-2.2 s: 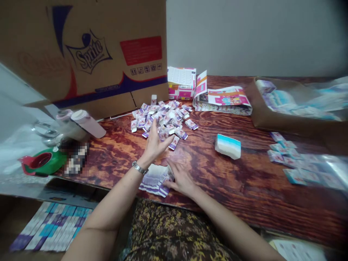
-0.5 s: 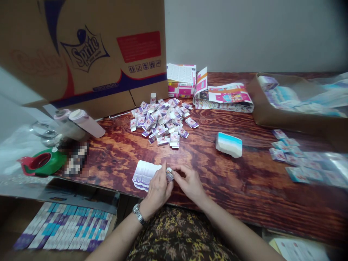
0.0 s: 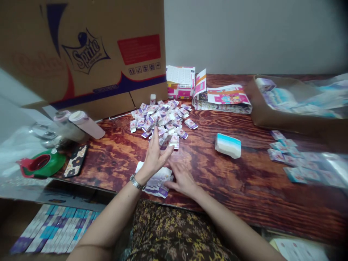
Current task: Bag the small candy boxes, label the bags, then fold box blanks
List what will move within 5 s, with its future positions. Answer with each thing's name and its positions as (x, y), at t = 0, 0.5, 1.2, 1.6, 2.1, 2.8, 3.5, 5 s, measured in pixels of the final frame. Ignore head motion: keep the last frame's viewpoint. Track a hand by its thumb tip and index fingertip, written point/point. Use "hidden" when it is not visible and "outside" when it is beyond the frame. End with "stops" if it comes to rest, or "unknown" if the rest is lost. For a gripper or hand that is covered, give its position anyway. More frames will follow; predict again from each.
small purple and white candy box: hidden (169, 178) (172, 174) (168, 170) (169, 150) stops
small purple and white candy box: hidden hidden hidden hidden (168, 182) (170, 174) (163, 152) (163, 152)
left hand: (172, 149)/(158, 129) (171, 186)/(166, 168) (170, 181)/(170, 167) (169, 171)/(166, 154) (170, 179)/(165, 160) (170, 179)/(170, 171) (171, 156)/(156, 136) (168, 169)/(163, 151)
right hand: (167, 180)/(168, 160) (173, 173)/(170, 165) (178, 171)/(174, 166) (175, 175)/(169, 165) (172, 174)/(170, 163) (176, 173)/(172, 170) (167, 178)/(169, 159) (172, 159)/(167, 157)

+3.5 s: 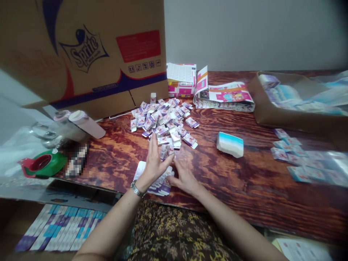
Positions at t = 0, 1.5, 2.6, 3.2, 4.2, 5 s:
small purple and white candy box: hidden hidden (168, 175) (168, 172) (163, 159) (171, 167)
left hand: (171, 156)/(157, 136) (169, 169)/(164, 150) (166, 186)/(165, 173) (169, 180)/(164, 164) (162, 166)/(164, 153) (173, 173)/(168, 160)
right hand: (168, 178)/(170, 159) (172, 159)/(168, 157) (170, 177)/(167, 163) (170, 167)/(167, 163) (169, 155)/(168, 150) (183, 176)/(179, 172)

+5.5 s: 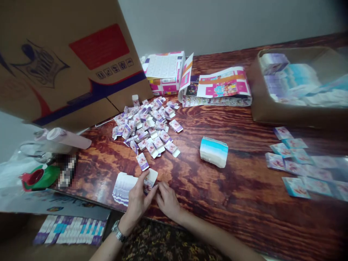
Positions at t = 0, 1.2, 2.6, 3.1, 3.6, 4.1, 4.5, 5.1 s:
small purple and white candy box: (150, 179) (128, 192) (102, 171) (107, 171) (107, 173) (106, 171) (106, 172) (115, 190)
left hand: (154, 186)/(147, 172) (129, 202)/(126, 185) (111, 172)/(100, 166) (115, 174)/(103, 166) (115, 174)/(104, 166) (114, 174)/(104, 166) (112, 176)/(103, 167) (118, 196)/(109, 183)
right hand: (157, 193)/(153, 189) (158, 201)/(155, 191) (148, 224)/(143, 204) (153, 213)/(142, 205) (149, 221)/(144, 205) (147, 214)/(143, 203) (147, 215)/(142, 206) (138, 214)/(134, 202)

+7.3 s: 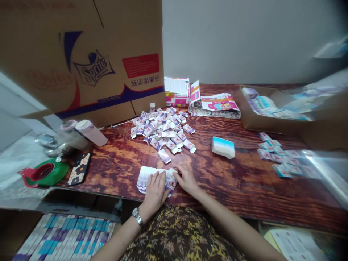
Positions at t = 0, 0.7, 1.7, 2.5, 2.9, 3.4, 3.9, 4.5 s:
small purple and white candy box: (171, 178) (171, 174) (169, 165) hidden hidden hidden hidden hidden
small purple and white candy box: hidden hidden hidden (169, 177) (170, 172) (172, 172) (172, 159) (172, 147)
left hand: (170, 188)/(167, 172) (173, 182)/(168, 166) (171, 175)/(160, 157) (170, 184)/(166, 169) (170, 179)/(167, 166) (171, 178)/(168, 162) (167, 174)/(163, 160) (170, 184)/(167, 169)
right hand: (174, 173)/(171, 167) (179, 180)/(176, 174) (176, 160)/(174, 155) (173, 173)/(170, 166) (175, 178)/(171, 173) (175, 170)/(172, 168) unknown

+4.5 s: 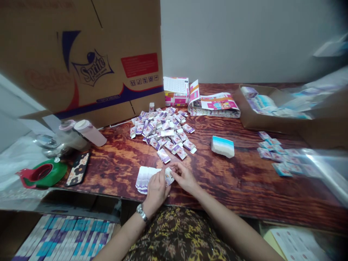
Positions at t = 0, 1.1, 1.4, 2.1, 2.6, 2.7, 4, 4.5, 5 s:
small purple and white candy box: (169, 176) (170, 174) (170, 174) (171, 175) (171, 174) (170, 173) (155, 157) stops
left hand: (170, 183)/(166, 169) (169, 179)/(166, 163) (170, 178)/(167, 162) (170, 179)/(168, 164) (171, 179)/(167, 163) (170, 177)/(167, 161) (173, 185)/(171, 167) (173, 182)/(170, 164) (173, 181)/(170, 168)
right hand: (172, 171)/(170, 166) (174, 172)/(168, 170) (174, 171)/(169, 169) (174, 172)/(170, 171) (175, 174)/(169, 171) (176, 175)/(170, 168) (178, 174)/(174, 169) (177, 174)/(176, 166) (178, 178)/(174, 178)

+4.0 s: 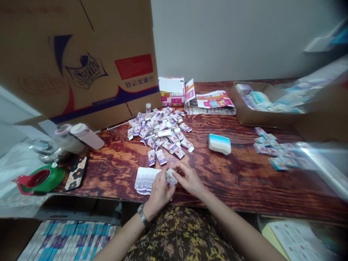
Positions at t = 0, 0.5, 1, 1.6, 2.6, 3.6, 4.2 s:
small purple and white candy box: (171, 178) (171, 174) (169, 173) (170, 176) (168, 172) (157, 147) (157, 147)
left hand: (172, 184)/(168, 167) (171, 181)/(167, 163) (171, 180)/(167, 167) (171, 181)/(167, 163) (171, 176)/(165, 158) (171, 185)/(170, 170) (171, 180)/(168, 167)
right hand: (175, 173)/(172, 169) (175, 173)/(174, 165) (175, 177)/(172, 177) (174, 172)/(169, 170) (174, 175)/(168, 171) (175, 171)/(173, 165) (175, 179)/(170, 176)

